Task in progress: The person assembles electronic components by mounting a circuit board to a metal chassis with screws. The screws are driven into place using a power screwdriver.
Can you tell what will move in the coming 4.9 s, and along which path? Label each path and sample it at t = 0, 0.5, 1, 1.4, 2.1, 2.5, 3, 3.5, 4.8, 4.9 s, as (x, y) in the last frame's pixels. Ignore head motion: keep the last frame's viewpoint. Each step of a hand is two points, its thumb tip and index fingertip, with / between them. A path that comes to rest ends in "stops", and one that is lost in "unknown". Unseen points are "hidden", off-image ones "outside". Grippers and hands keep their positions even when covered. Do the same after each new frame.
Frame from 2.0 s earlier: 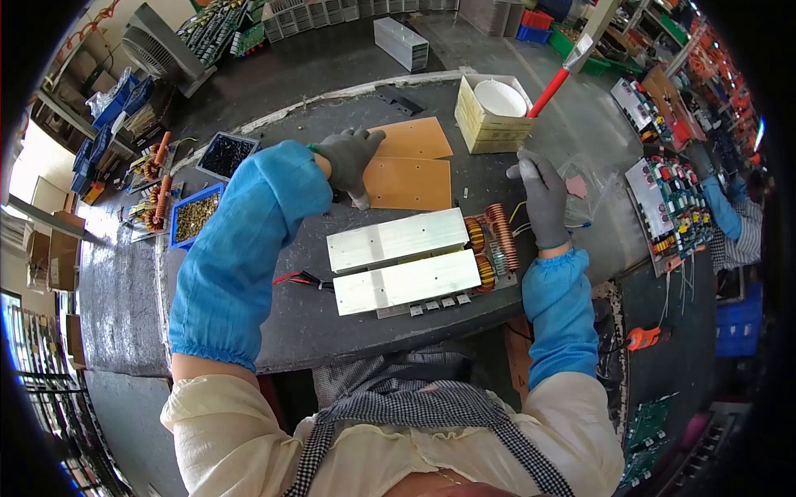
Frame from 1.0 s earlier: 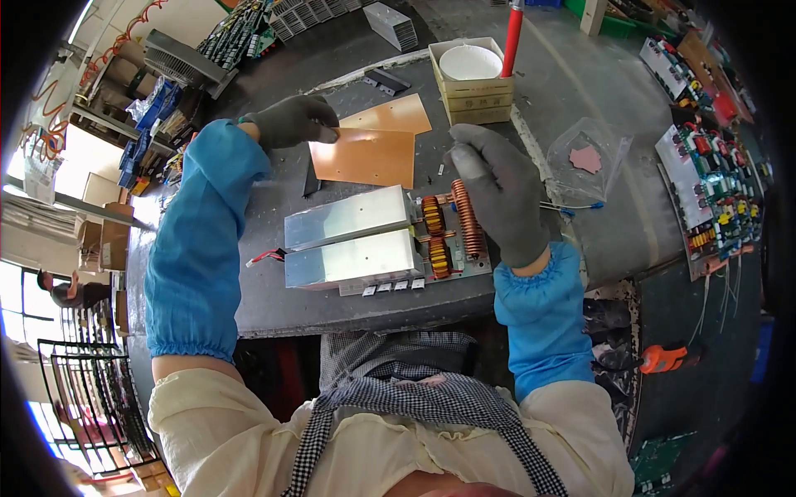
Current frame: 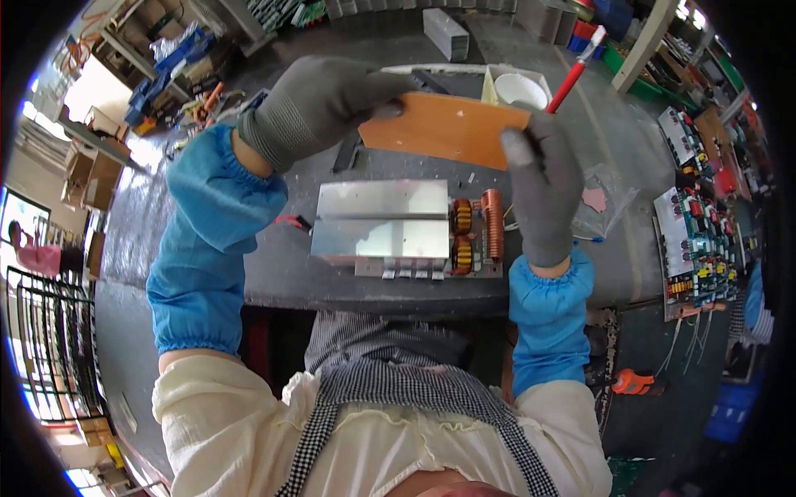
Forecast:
orange insulating sheet with four holes: (444, 129) (385, 200) (381, 220) (381, 217) (380, 217) (387, 218) (377, 219) stops
left hand: (384, 113)/(405, 85) (341, 182)/(334, 120) (333, 208)/(317, 168) (336, 197)/(326, 167) (339, 206)/(328, 176) (339, 206)/(330, 177) (301, 185)/(305, 160) (250, 131)/(256, 130) (306, 151)/(324, 157) (308, 158)/(325, 168)
right hand: (506, 139)/(518, 105) (461, 187)/(470, 139) (451, 202)/(459, 171) (458, 199)/(462, 173) (455, 199)/(460, 172) (458, 198)/(462, 174) (477, 194)/(490, 166) (496, 195)/(496, 171) (323, 143)/(291, 112) (303, 149)/(268, 126)

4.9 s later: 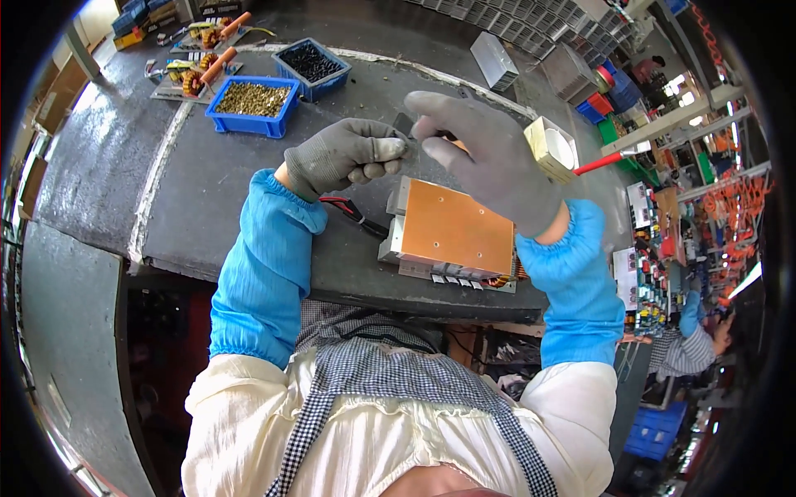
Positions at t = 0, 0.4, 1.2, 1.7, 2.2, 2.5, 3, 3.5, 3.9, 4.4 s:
small black standoff screw: (412, 140) (408, 161) (439, 189) (440, 193) stops
small black standoff screw: hidden hidden hidden hidden (402, 129) (437, 160) (487, 211) (484, 210) stops
left hand: (401, 143)/(406, 158) (406, 157)/(410, 170) (387, 118)/(403, 122) (391, 119)/(405, 143) (392, 112)/(408, 143) (400, 120)/(409, 153) (364, 115)/(376, 109) (377, 118)/(389, 114) (375, 106)/(397, 131) (382, 109)/(398, 128)
right hand: (432, 140)/(416, 100) (413, 144)/(394, 113) (450, 192)/(442, 172) (448, 193)/(442, 178) (413, 140)/(408, 112) (407, 139)/(405, 107) (499, 208)/(497, 181) (486, 207)/(486, 188) (479, 169)/(477, 136) (419, 138)/(414, 114)

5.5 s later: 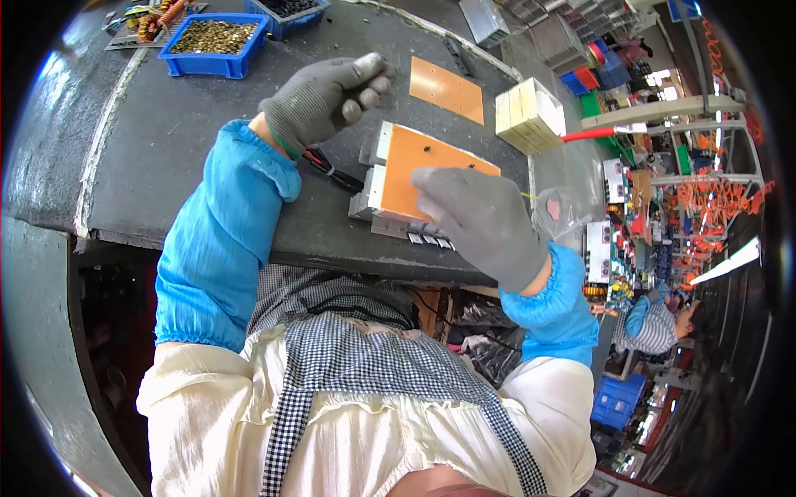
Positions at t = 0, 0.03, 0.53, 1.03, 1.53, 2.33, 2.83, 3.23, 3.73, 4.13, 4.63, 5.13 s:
small black standoff screw: hidden hidden hidden (463, 110) (511, 149) (465, 96) (429, 64) (491, 203) (472, 210) stops
left hand: (370, 57)/(385, 73) (370, 55)/(385, 74) (373, 52)/(383, 77) (363, 42)/(381, 63) (356, 45)/(372, 57) (351, 32)/(373, 71) (336, 27)/(374, 56) (337, 30)/(360, 51) (345, 36)/(363, 54) (354, 40)/(369, 57) (359, 46)/(370, 59) (357, 47)/(367, 57)
right hand: (431, 200)/(421, 181) (433, 200)/(425, 177) (392, 75)/(384, 49) (472, 113)/(470, 80) (517, 158)/(522, 124) (410, 66)/(409, 33) (445, 69)/(445, 44) (495, 203)/(497, 185) (478, 211)/(480, 195) (478, 210)/(479, 192) (472, 225)/(473, 205) (473, 217)/(470, 199)

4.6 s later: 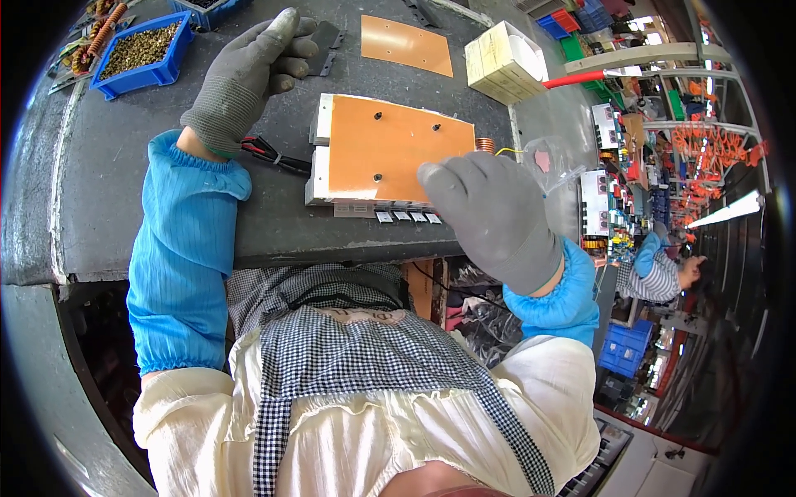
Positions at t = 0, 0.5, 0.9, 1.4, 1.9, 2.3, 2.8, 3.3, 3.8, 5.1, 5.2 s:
green circuit board with red capacitors: hidden hidden hidden hidden hidden (564, 391) (564, 391) (554, 395) (627, 376) (647, 280) (652, 240)
small black standoff screw: (437, 185) (436, 185) (435, 185) (436, 181) (453, 208) stops
left hand: (285, 19)/(306, 29) (283, 20)/(303, 28) (288, 20)/(304, 26) (293, 18)/(308, 24) (282, 26)/(302, 34) (234, 15)/(256, 15) (245, 8)/(263, 14) (205, 13)/outside (576, 344)/(570, 288) (482, 320)/(486, 275) (409, 349)/(450, 245)
right hand: (444, 198)/(442, 176) (446, 188)/(439, 170) (453, 181)/(451, 170) (454, 184)/(449, 168) (532, 194)/(541, 185) (517, 216)/(529, 210) (555, 319)/(547, 303) (531, 406)/(526, 398) (579, 369)/(583, 352) (556, 291)/(601, 212) (554, 265)/(602, 198)

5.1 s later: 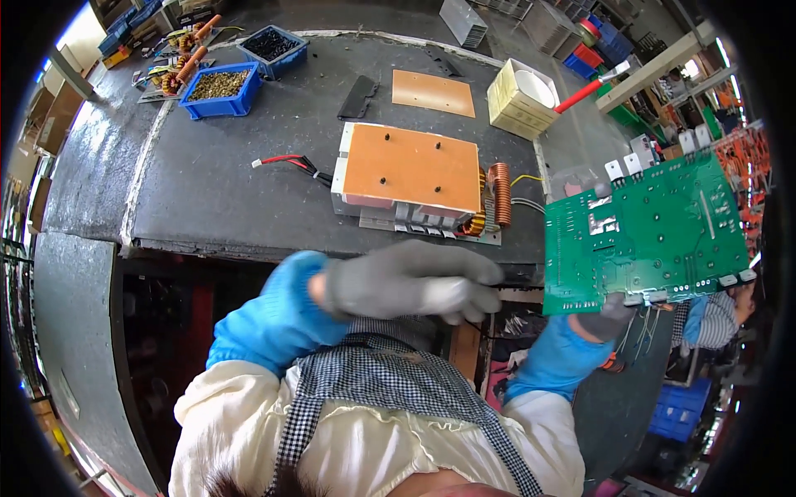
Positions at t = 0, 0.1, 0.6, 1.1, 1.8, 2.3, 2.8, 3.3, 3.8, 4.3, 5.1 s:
green circuit board with red capacitors: (644, 236) (646, 200) (391, 106) (396, 111) (419, 109) (418, 131) (422, 181) (429, 189) (411, 188) (404, 182) (402, 181)
left hand: (454, 287)/(486, 273) (358, 273)/(426, 219) (366, 224)/(385, 95) (370, 229)/(383, 110) (369, 217)/(385, 110) (368, 219)/(384, 106) (366, 196)/(366, 138) (361, 196)/(376, 141) (367, 184)/(370, 122) (308, 204)/(301, 189) (362, 203)/(339, 184)
right hand: (560, 286)/(595, 195) (563, 267)/(597, 185) (489, 202)/(461, 118) (484, 202)/(454, 124) (452, 231)/(455, 131) (447, 229)/(452, 128) (453, 198)/(447, 109) (397, 198)/(401, 114) (399, 203)/(385, 103) (415, 199)/(372, 109) (418, 200)/(378, 107)

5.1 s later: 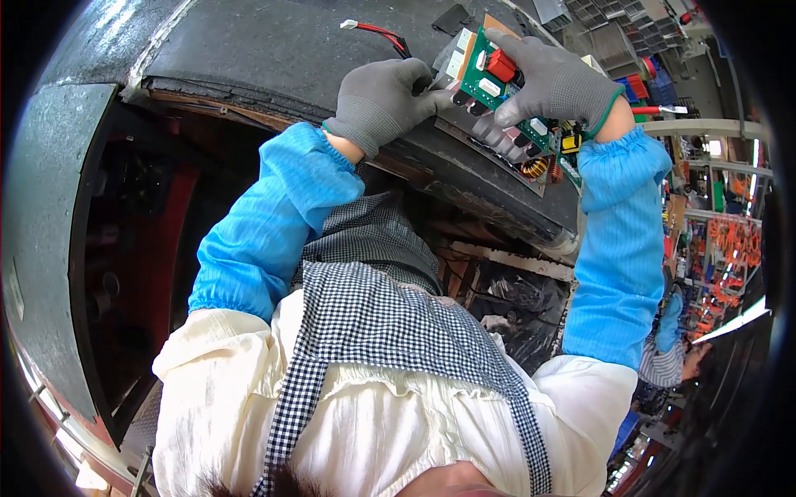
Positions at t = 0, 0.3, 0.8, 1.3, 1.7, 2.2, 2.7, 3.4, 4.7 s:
green circuit board with red capacitors: (517, 97) (517, 95) (517, 95) (515, 97) (511, 98) (505, 96) (500, 99) (492, 100) (500, 104)
red and black cable with white connector: (382, 32) (382, 32) (382, 32) (382, 32) (395, 17) (435, 20) (471, 37) hidden hidden
left hand: (444, 106)/(422, 82) (442, 103)/(422, 82) (447, 104)/(421, 81) (412, 76)/(403, 68) (370, 9)/(393, 9) outside/(442, 11) (471, 44)/(449, 47) (479, 52)/(455, 50) (466, 66)/(471, 50)
right hand: (501, 125)/(490, 33) (500, 126)/(491, 33) (499, 125)/(492, 34) (500, 122)/(491, 34) (490, 130)/(490, 35) (489, 128)/(487, 33) (485, 126)/(485, 42) (481, 124)/(500, 45) (477, 123)/(489, 53)

